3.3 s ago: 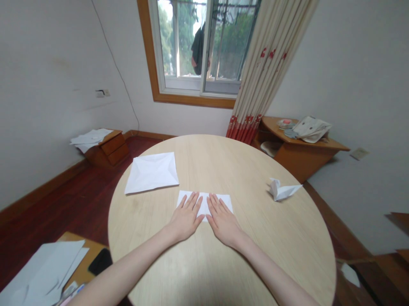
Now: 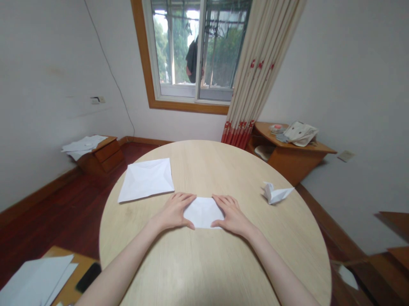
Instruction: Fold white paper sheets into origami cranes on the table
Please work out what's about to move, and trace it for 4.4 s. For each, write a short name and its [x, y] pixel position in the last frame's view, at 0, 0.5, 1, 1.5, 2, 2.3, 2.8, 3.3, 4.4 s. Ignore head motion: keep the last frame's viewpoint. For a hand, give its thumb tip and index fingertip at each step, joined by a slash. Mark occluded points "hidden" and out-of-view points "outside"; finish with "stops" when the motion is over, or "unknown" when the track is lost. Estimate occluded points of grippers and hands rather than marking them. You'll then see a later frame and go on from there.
white square paper sheet: [204, 212] [206, 205] [206, 204] [202, 205] [202, 221] [200, 221] [200, 219] [203, 221] [208, 215]
left hand: [196, 232]/[197, 198] [198, 213]/[200, 188] [194, 201]/[198, 185] [183, 190]/[188, 178] [192, 204]/[197, 196] [194, 211]/[202, 201] [195, 214]/[201, 203] [198, 218]/[203, 206] [197, 216]/[203, 211]
right hand: [210, 223]/[211, 196] [212, 211]/[213, 187] [218, 200]/[212, 193] [222, 205]/[214, 200] [214, 212]/[208, 208] [207, 228]/[202, 212] [202, 233]/[202, 212] [213, 228]/[204, 212] [223, 210]/[216, 201]

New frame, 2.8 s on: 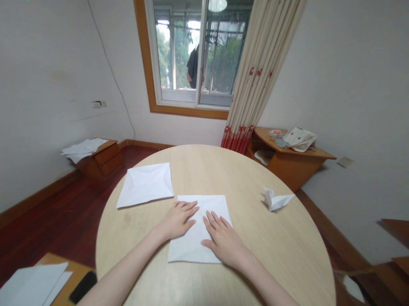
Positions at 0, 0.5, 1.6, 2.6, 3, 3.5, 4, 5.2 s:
white square paper sheet: [200, 226] [203, 228] [208, 222] [207, 218] stops
left hand: [195, 221]/[201, 209] [198, 225]/[202, 212] [196, 223]/[202, 217] [201, 266]/[208, 220] [193, 252]/[208, 220] [190, 241]/[201, 226] [190, 232]/[197, 222] [194, 215]/[186, 217]
right hand: [201, 241]/[202, 218] [212, 235]/[204, 218] [223, 216]/[216, 207] [220, 229]/[209, 217] [216, 244]/[208, 219] [224, 262]/[209, 223] [226, 246]/[215, 223] [232, 219]/[235, 222]

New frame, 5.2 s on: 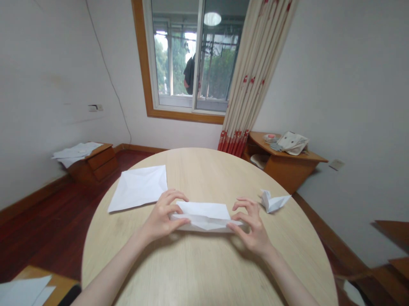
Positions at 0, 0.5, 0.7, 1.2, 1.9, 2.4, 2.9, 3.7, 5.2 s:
left hand: [190, 217]/[182, 219] [189, 215]/[192, 203] [193, 216]/[197, 206] [196, 216]/[199, 202] [200, 226]/[198, 202] [199, 227]/[202, 209] [199, 233]/[201, 212] [192, 235]/[200, 216] [178, 238]/[186, 206]
right hand: [230, 220]/[232, 224] [228, 215]/[225, 207] [227, 215]/[220, 206] [221, 216]/[217, 203] [210, 223]/[215, 204] [205, 229]/[209, 209] [205, 230]/[206, 212] [210, 234]/[209, 212] [226, 244]/[224, 207]

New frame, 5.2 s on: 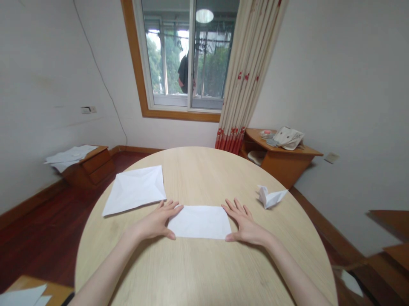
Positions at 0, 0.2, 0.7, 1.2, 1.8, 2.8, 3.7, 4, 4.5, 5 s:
white square paper sheet: [201, 222] [201, 222] [202, 222] [202, 221] [204, 219] [200, 210] [197, 223] [199, 226] [203, 228] [203, 229]
left hand: [176, 239]/[183, 206] [178, 238]/[185, 205] [186, 230]/[187, 203] [187, 230]/[187, 202] [185, 222]/[189, 196] [186, 217]/[191, 207] [189, 230]/[194, 219] [196, 235]/[198, 221] [193, 228]/[198, 223] [190, 224]/[196, 225]
right hand: [225, 242]/[222, 205] [225, 243]/[222, 205] [226, 242]/[223, 204] [226, 242]/[222, 204] [223, 227]/[222, 199] [234, 213]/[229, 210] [225, 246]/[218, 231] [221, 234]/[216, 228] [219, 223]/[213, 219] [219, 226]/[213, 220]

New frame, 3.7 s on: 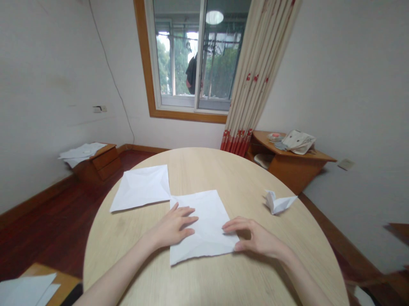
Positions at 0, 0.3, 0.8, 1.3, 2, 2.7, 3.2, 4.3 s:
white square paper sheet: [202, 224] [204, 228] [207, 230] [207, 231] [207, 228] [207, 213] stops
left hand: [193, 231]/[199, 220] [200, 237]/[203, 222] [197, 230]/[202, 225] [194, 225]/[200, 226] [190, 245]/[191, 236] [192, 214]/[192, 217] [188, 208]/[186, 214] [188, 216]/[202, 208]
right hand: [230, 250]/[223, 234] [226, 238]/[221, 231] [224, 226]/[218, 221] [224, 230]/[218, 223] [226, 249]/[222, 240] [226, 221]/[227, 226] [230, 213]/[233, 220] [230, 212]/[228, 206]

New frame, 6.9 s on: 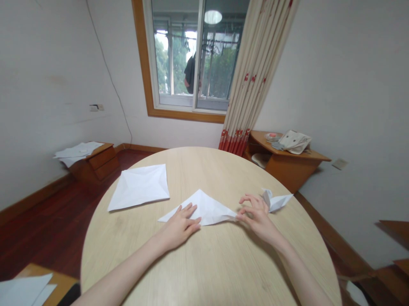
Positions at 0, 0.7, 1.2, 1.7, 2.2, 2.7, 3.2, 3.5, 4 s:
left hand: [200, 226]/[203, 221] [198, 222]/[202, 216] [199, 217]/[196, 202] [199, 216]/[198, 202] [190, 217]/[194, 202] [184, 218]/[191, 200] [174, 218]/[179, 192] unknown
right hand: [236, 212]/[239, 220] [230, 213]/[225, 206] [211, 217]/[208, 206] [207, 217]/[204, 203] [215, 218]/[209, 201] [225, 221]/[220, 199] [233, 222]/[230, 199] [235, 221]/[231, 200] [237, 221]/[232, 200]

